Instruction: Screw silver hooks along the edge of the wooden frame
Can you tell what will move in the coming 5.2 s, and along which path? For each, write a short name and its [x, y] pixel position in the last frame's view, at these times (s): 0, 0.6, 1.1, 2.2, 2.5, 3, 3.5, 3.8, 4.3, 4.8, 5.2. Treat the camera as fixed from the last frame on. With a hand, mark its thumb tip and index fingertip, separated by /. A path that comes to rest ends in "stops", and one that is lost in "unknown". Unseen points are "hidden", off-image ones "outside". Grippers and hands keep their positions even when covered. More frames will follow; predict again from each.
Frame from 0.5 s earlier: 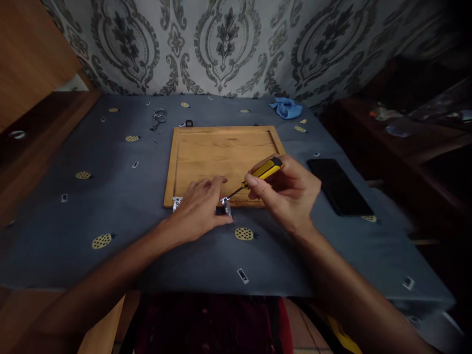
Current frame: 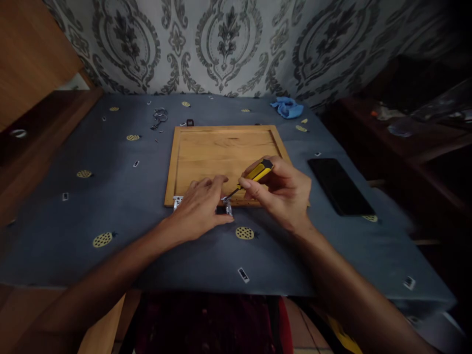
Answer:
right hand: [233, 181]/[249, 183] [234, 189]/[253, 180] [231, 190]/[248, 187] [236, 194]/[235, 183] [234, 195]/[244, 191] [245, 179]/[258, 183] [235, 182]/[249, 187] [238, 190]/[238, 180] [245, 183]/[258, 186] [237, 183]/[254, 186] [234, 184]/[248, 184]

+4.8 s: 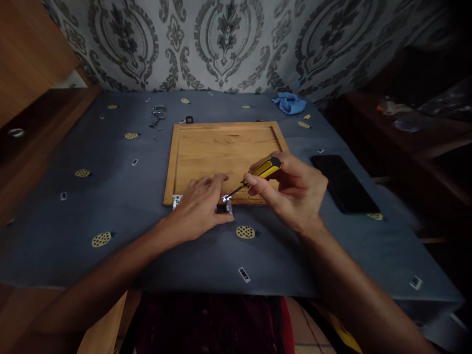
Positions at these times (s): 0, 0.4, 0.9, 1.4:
yellow and black screwdriver: [256, 176] [253, 177] [251, 181] [284, 168]
right hand: [237, 181]/[255, 184] [234, 182]/[249, 182] [236, 188]/[246, 188] [257, 169]/[271, 177]

